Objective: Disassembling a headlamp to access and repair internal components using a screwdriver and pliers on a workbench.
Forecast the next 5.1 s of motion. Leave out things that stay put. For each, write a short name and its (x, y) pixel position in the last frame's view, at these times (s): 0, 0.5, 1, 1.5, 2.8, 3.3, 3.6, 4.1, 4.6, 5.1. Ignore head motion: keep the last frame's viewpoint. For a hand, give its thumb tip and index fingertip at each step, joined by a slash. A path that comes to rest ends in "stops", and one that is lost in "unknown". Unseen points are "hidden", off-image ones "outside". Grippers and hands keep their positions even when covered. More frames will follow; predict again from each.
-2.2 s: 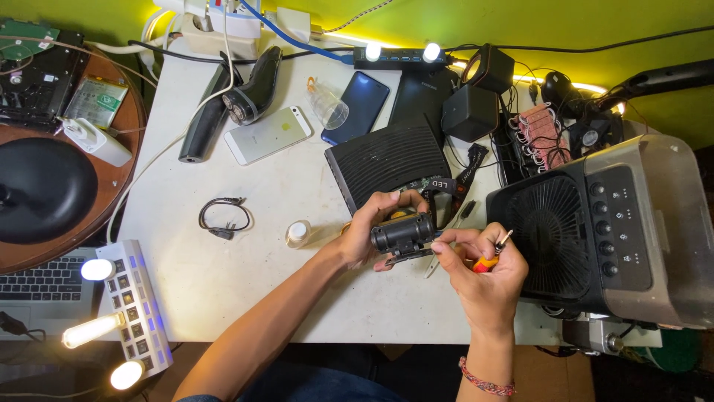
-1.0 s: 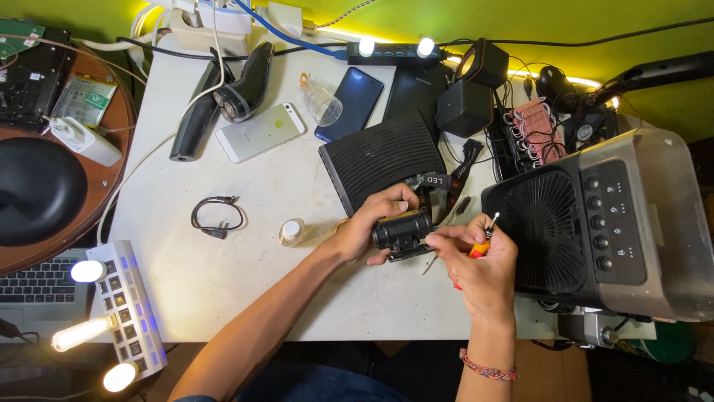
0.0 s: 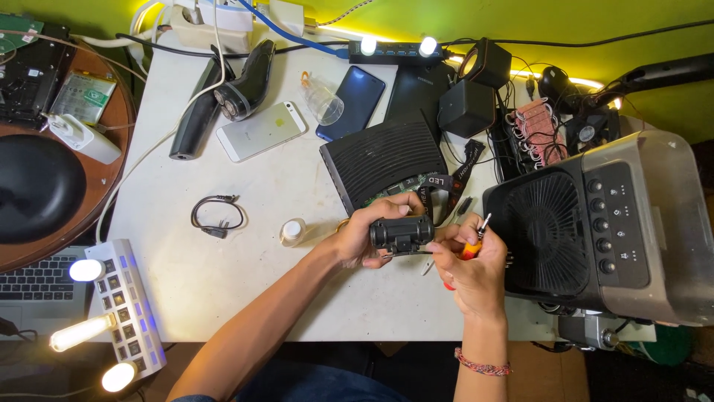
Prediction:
black LED headlamp: (402, 232) (401, 232) (404, 237) (404, 238) (406, 193) (407, 198) stops
red and yellow screwdriver: (471, 249) (477, 251) (477, 253) (472, 244) (473, 204) (463, 208) (455, 212) (452, 209) stops
left hand: (406, 209)/(421, 219) (407, 208)/(421, 212) (412, 218)/(417, 215) (413, 216)/(415, 216) (404, 199)/(399, 177) (413, 220)/(391, 187) (412, 222)/(393, 189) stops
right hand: (428, 248)/(467, 244) (435, 240)/(475, 247) (430, 248)/(471, 248) (426, 248)/(462, 241) (463, 207)/(460, 168) (453, 212)/(445, 199) (449, 216)/(441, 198) (446, 214)/(437, 196) (443, 213)/(436, 197) (446, 214)/(432, 203)

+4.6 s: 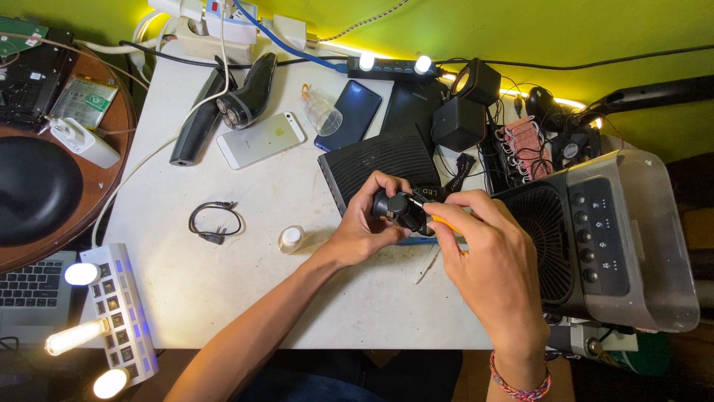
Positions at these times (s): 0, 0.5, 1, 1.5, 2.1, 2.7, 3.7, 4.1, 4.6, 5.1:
left hand: (409, 232)/(392, 200) (407, 235)/(392, 202) (404, 238)/(393, 205) (402, 231)/(387, 197) (400, 231)/(387, 197) (398, 230)/(386, 197) (398, 230)/(388, 198) (400, 226)/(389, 197) stops
right hand: (436, 224)/(429, 208) (439, 225)/(426, 213) (438, 225)/(430, 206) (440, 220)/(431, 209) (423, 228)/(439, 203) (428, 222)/(440, 215) (437, 224)/(442, 217) (423, 223)/(438, 222) (423, 224)/(450, 242) (427, 221)/(440, 222)

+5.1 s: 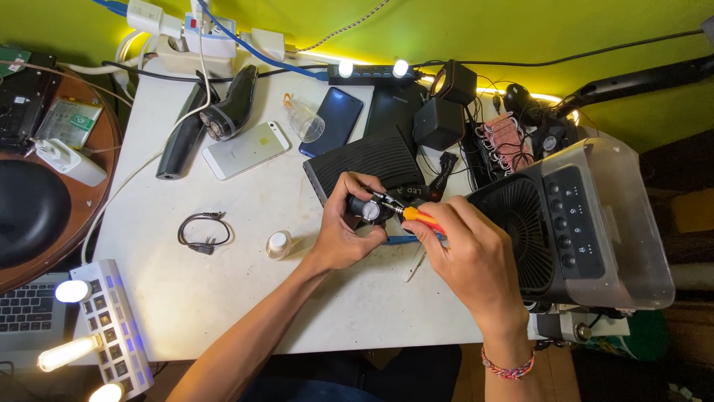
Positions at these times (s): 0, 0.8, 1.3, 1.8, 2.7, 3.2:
red and yellow screwdriver: (415, 216) (416, 218) (410, 214) (406, 219) (400, 222) (410, 228)
right hand: (407, 217)/(419, 218) (400, 221)/(414, 226) (407, 212)/(414, 214) (388, 222)/(404, 210) (396, 223)/(408, 230) (391, 222)/(406, 234)

